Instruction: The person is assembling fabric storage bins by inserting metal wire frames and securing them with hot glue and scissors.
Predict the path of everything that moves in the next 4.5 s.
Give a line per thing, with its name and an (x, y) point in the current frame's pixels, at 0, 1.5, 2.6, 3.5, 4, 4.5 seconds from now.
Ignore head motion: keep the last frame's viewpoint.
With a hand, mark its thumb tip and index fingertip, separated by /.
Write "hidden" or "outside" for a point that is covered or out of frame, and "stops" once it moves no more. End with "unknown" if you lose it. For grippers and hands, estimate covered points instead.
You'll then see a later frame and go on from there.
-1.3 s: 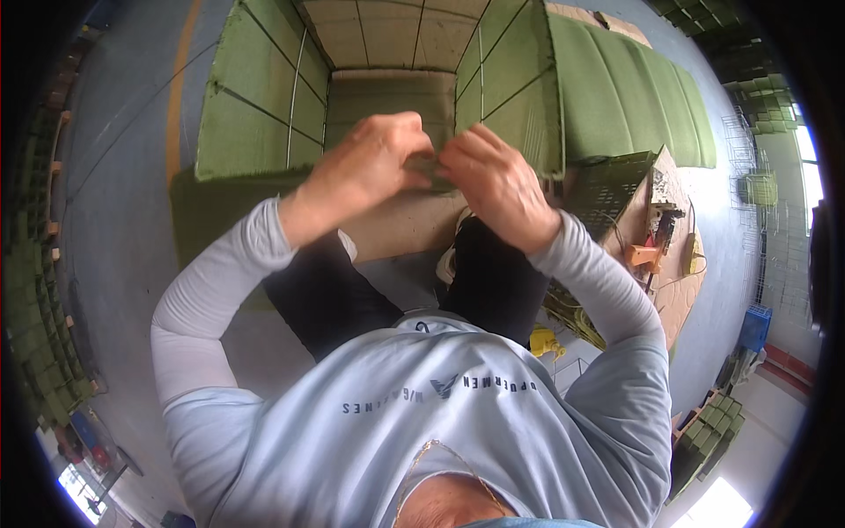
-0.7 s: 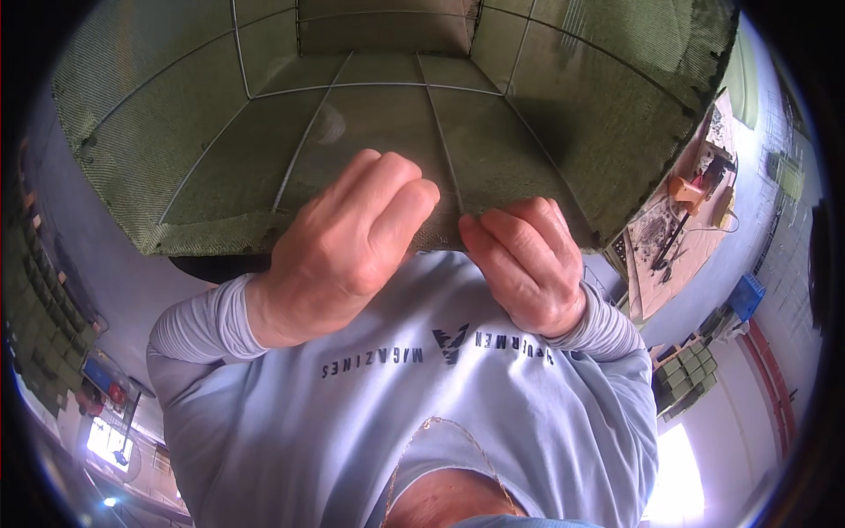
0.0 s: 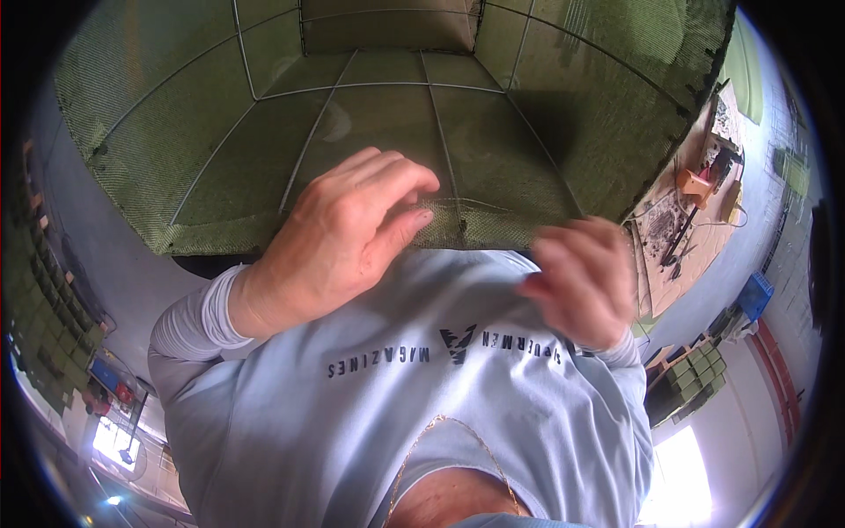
green fabric wire-frame bin: (389, 106) (390, 90) (381, 104) (395, 55) outside (429, 9)
orange hot glue gun: (704, 177) (761, 254) (618, 201) (739, 273) (709, 200) (701, 199)
left hand: (423, 220)/(424, 189) (394, 203)/(436, 167) (375, 230)/(412, 214) (377, 203)/(400, 173) (364, 173)/(383, 134) (381, 153)/(399, 112)
right hand: (523, 273)/(543, 246) (758, 261)/(770, 239) (650, 289)/(609, 230) (740, 295)/(744, 274) (719, 214)/(714, 197) (714, 200)/(711, 198)

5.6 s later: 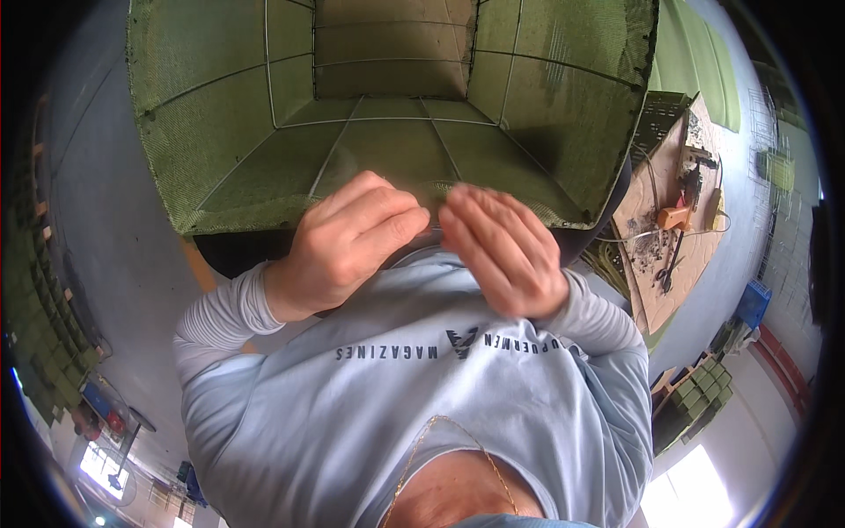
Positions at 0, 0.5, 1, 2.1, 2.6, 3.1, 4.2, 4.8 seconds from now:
green fabric wire-frame bin: (389, 106) (381, 103) outside outside outside outside outside outside
left hand: (411, 230)/(420, 213) (417, 223)/(423, 204) outside/(424, 6) outside outside (394, 2)/outside outside outside
right hand: (462, 224)/(464, 199) (457, 224)/(467, 170) (459, 32)/(486, 51) outside outside (431, 2)/outside outside outside

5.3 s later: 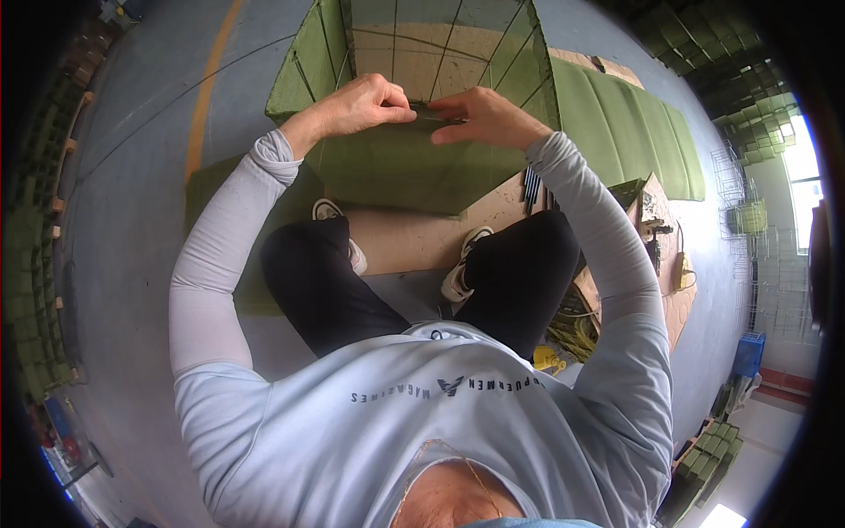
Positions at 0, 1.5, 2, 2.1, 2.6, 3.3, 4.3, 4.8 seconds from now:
green fabric wire-frame bin: (416, 90) (415, 92) (415, 90) (414, 89) (419, 86) (437, 78) (421, 86) (423, 81)
left hand: (410, 119)/(394, 121) (425, 122)/(413, 124) (425, 122)/(412, 122) (425, 123)/(412, 122) (449, 130)/(453, 114) (455, 120)/(443, 119) (418, 146)/(402, 111) (437, 112)/(441, 84)
right hand: (437, 126)/(439, 113) (449, 141)/(449, 107) (443, 139)/(452, 119) (443, 144)/(455, 123) (484, 137)/(490, 124) (452, 132)/(475, 137) (490, 157)/(523, 136) (476, 116)/(480, 102)

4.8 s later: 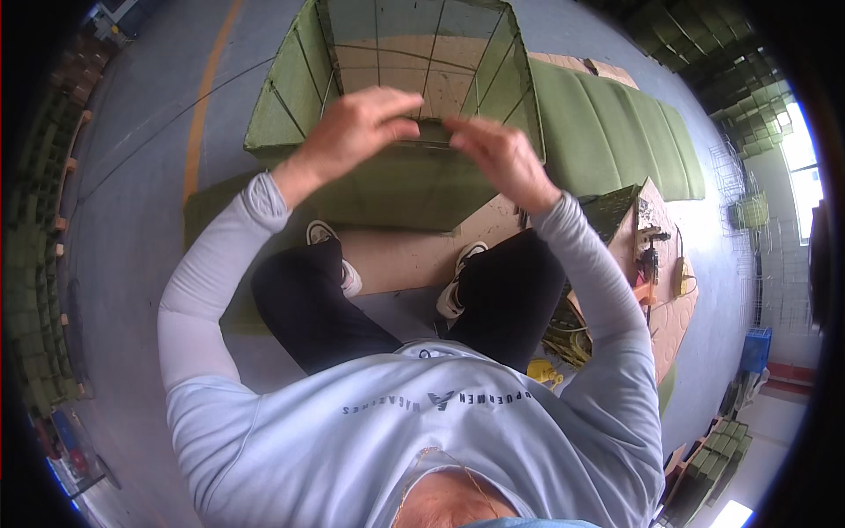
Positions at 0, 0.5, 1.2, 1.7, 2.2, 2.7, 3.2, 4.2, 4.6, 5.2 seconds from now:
green fabric wire-frame bin: (399, 106) (395, 109) (396, 109) (402, 106) (393, 107) (393, 110) (390, 106) (435, 110) (440, 118) (437, 111)
left hand: (413, 138)/(417, 107) (413, 156)/(405, 149) (416, 157)/(400, 153) (418, 153)/(392, 155) (436, 138)/(384, 161) (379, 158)/(372, 116) (394, 161)/(398, 152) (500, 147)/(464, 155) (420, 138)/(412, 106) (469, 168)/(445, 170)
right hand: (455, 139)/(460, 123) (449, 168)/(468, 154) (426, 165)/(444, 154) (523, 171)/(521, 153) (408, 174)/(432, 155) (396, 163)/(412, 123) (380, 139)/(413, 152) (481, 132)/(501, 141) (446, 122)/(465, 121) (450, 104)/(464, 125)

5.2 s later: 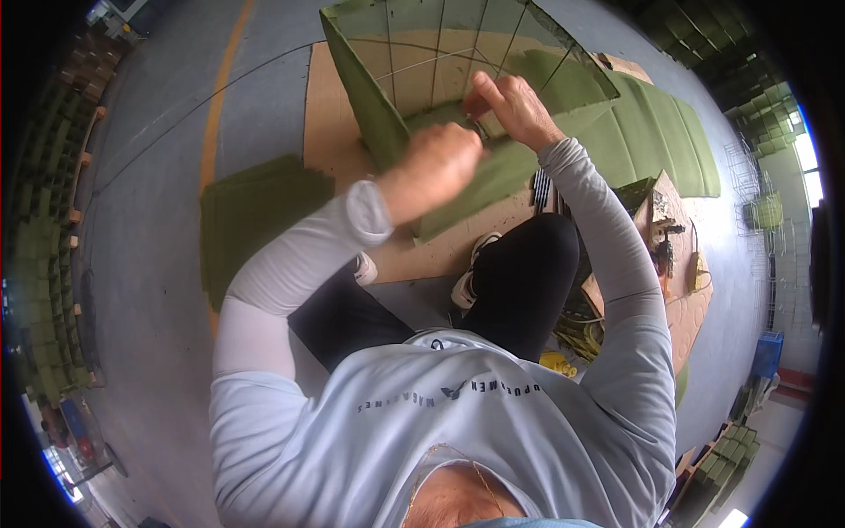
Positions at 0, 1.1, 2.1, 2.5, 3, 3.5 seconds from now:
green fabric wire-frame bin: (456, 99) (446, 108) stops
left hand: (487, 153)/(463, 156) (285, 91)/(279, 84) (503, 122)/(496, 77) (504, 140)/(471, 138) (487, 155)/(485, 125) (478, 162)/(463, 150)
right hand: (468, 92)/(482, 114) (565, 52)/(573, 43) (472, 162)/(487, 119) (455, 187)/(455, 151) (501, 154)/(509, 142) (491, 166)/(506, 160)

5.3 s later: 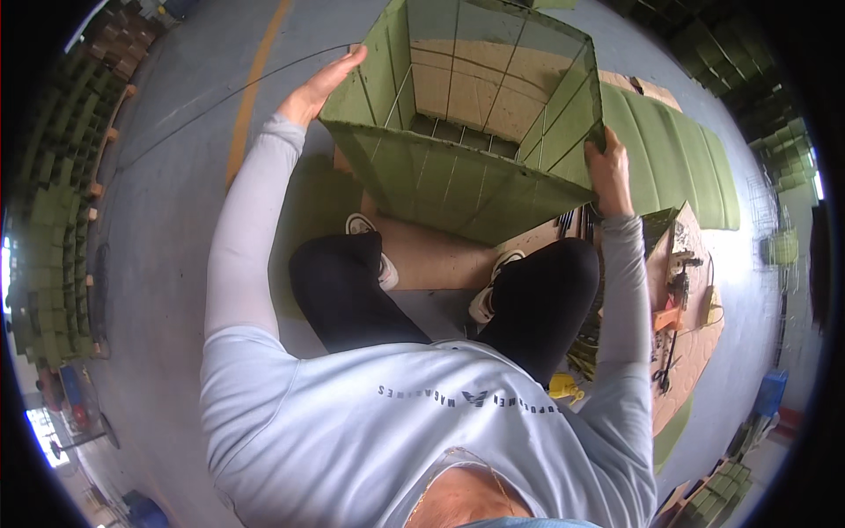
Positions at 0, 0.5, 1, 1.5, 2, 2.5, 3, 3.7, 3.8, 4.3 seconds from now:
green fabric wire-frame bin: (465, 121) (455, 114) (453, 117) (447, 121) (465, 128) (455, 114) (459, 110) (457, 101) stops
left hand: (358, 51)/(365, 58) (431, 195)/(406, 127) (436, 234)/(426, 192) (425, 194)/(443, 161) (506, 195)/(515, 169) (491, 172)/(484, 158) (460, 139)/(419, 144) (412, 106)/(357, 127) (422, 94)/(389, 114) (368, 88)/(328, 114)
right hand: (586, 139)/(599, 127) (557, 89)/(555, 71) (464, 229)/(491, 184) (425, 219)/(458, 182) (502, 214)/(535, 186) (480, 197)/(514, 187) (419, 184)/(425, 149) (382, 155)/(401, 127) (370, 145)/(391, 132) (420, 142)/(458, 164)

